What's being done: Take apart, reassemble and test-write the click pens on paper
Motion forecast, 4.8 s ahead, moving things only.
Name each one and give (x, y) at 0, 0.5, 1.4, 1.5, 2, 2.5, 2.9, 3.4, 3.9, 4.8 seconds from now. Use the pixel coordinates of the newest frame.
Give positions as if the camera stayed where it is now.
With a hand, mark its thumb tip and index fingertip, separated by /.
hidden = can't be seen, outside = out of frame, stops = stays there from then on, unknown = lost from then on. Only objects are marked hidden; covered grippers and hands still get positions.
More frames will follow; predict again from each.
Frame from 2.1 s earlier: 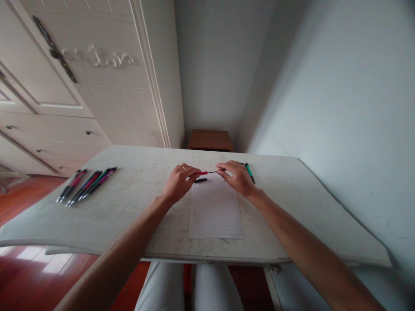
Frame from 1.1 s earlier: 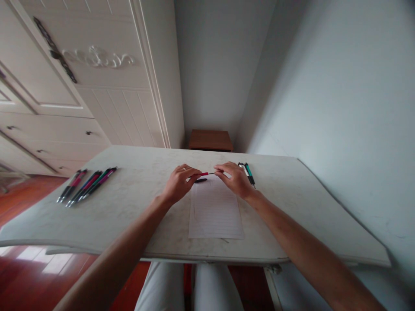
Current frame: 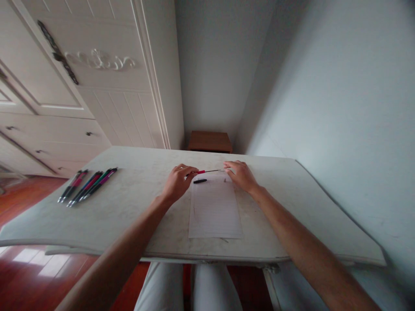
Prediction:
right hand: (227, 169)/(222, 164) (226, 171)/(220, 169) (222, 169)/(218, 166) (222, 170)/(218, 166) (222, 170)/(218, 166) (220, 171)/(216, 168) (218, 173)/(213, 170) (216, 174)/(212, 171) (216, 175)/(212, 169) (208, 183)/(205, 178)

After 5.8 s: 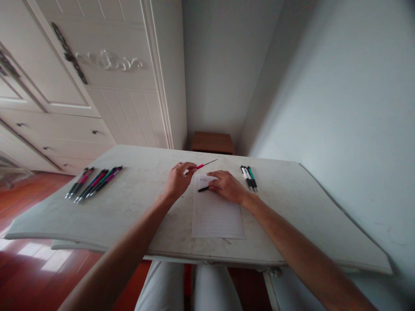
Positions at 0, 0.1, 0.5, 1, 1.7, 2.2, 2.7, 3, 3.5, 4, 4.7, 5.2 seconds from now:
pink click pen barrel with refill: (197, 168) (197, 168) (196, 168) (197, 171) (198, 172) (199, 173) (203, 175) (204, 176) (204, 176) (204, 172) stops
black pen grip section: (204, 189) (204, 188) (221, 172) (227, 166) (226, 167) (224, 168) (216, 174) (216, 175) (215, 175) (216, 171) stops
left hand: (195, 168)/(197, 167) (195, 169)/(197, 168) (193, 169)/(196, 168) (196, 171)/(198, 172) (196, 172)/(200, 172) (197, 172)/(200, 173) (202, 175)/(204, 176) (201, 175)/(204, 178) (201, 176)/(205, 179) (202, 171)/(200, 167) (205, 174)/(200, 166) (202, 169)/(201, 169)
right hand: (209, 188)/(208, 187) (210, 188)/(208, 187) (226, 171)/(225, 170) (232, 166)/(232, 166) (231, 167)/(232, 166) (229, 168)/(230, 167) (220, 175)/(221, 175) (220, 176)/(221, 176) (219, 175)/(219, 174) (221, 172)/(220, 171) (221, 170)/(220, 171) (223, 168)/(222, 171)

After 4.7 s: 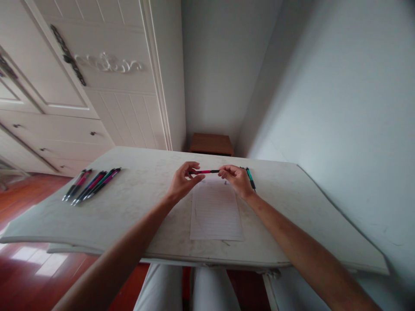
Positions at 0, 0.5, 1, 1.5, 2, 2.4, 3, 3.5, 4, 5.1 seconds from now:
left hand: (204, 175)/(199, 167) (201, 171)/(199, 171) (202, 173)/(201, 172) (201, 171)/(198, 171) (199, 167)/(198, 179) (204, 175)/(200, 171) (203, 177)/(200, 173) (203, 172)/(200, 177) (200, 168)/(199, 180) (204, 174)/(201, 176)

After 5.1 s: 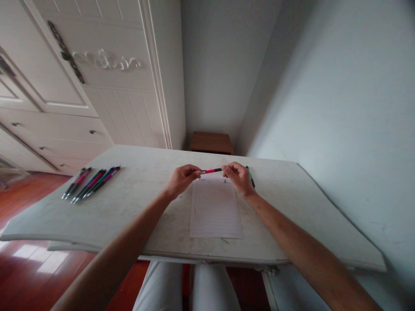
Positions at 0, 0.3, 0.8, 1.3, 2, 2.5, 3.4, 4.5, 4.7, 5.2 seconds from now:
small silver pen tip cone: (225, 181) (225, 181) (225, 181) (225, 181) (225, 181) (225, 181) (225, 180) (226, 166) (224, 168) (221, 171)
left hand: (203, 172)/(201, 174) (203, 174)/(199, 172) (198, 173)/(198, 173) (198, 171)/(197, 174) (196, 167)/(195, 168) (201, 171)/(198, 172) (196, 166)/(196, 172) stops
right hand: (223, 168)/(224, 173) (222, 168)/(224, 174) (221, 168)/(224, 177) (220, 168)/(224, 178) (226, 163)/(224, 171) (218, 173)/(220, 172) (225, 182)/(224, 180) (228, 168)/(227, 166) (225, 170)/(226, 169) (222, 173)/(222, 171)

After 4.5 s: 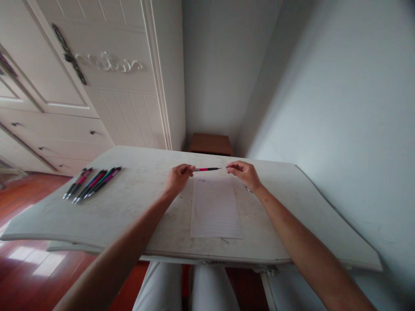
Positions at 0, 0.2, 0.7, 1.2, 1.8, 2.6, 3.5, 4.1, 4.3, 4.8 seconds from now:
left hand: (194, 167)/(193, 173) (195, 167)/(194, 172) (197, 168)/(195, 175) (199, 176)/(199, 169) (200, 174)/(198, 165) (195, 167)/(196, 175) (201, 172)/(197, 166) (199, 172)/(198, 174) (201, 174)/(199, 171) (200, 174)/(201, 171)

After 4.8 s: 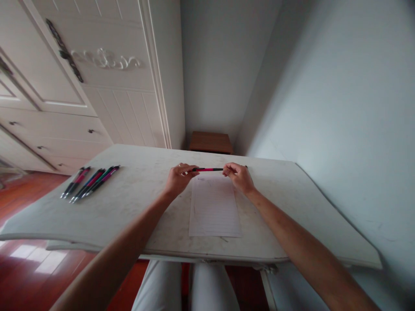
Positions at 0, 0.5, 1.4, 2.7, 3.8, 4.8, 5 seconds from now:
pink click pen barrel with refill: (204, 169) (204, 169) (203, 169) (197, 178) stops
black pen grip section: (218, 169) (217, 170) (215, 171) (199, 192) (195, 191) (202, 190) (197, 191)
left hand: (199, 172)/(200, 169) (199, 171)/(199, 168) (198, 168)/(198, 167) (200, 166)/(198, 164) (199, 165)/(195, 163) (198, 165)/(191, 165) (199, 165)/(195, 162)
right hand: (224, 168)/(225, 173) (223, 170)/(224, 176) (220, 172)/(222, 178) (219, 171)/(214, 179) (217, 174)/(213, 181) stops

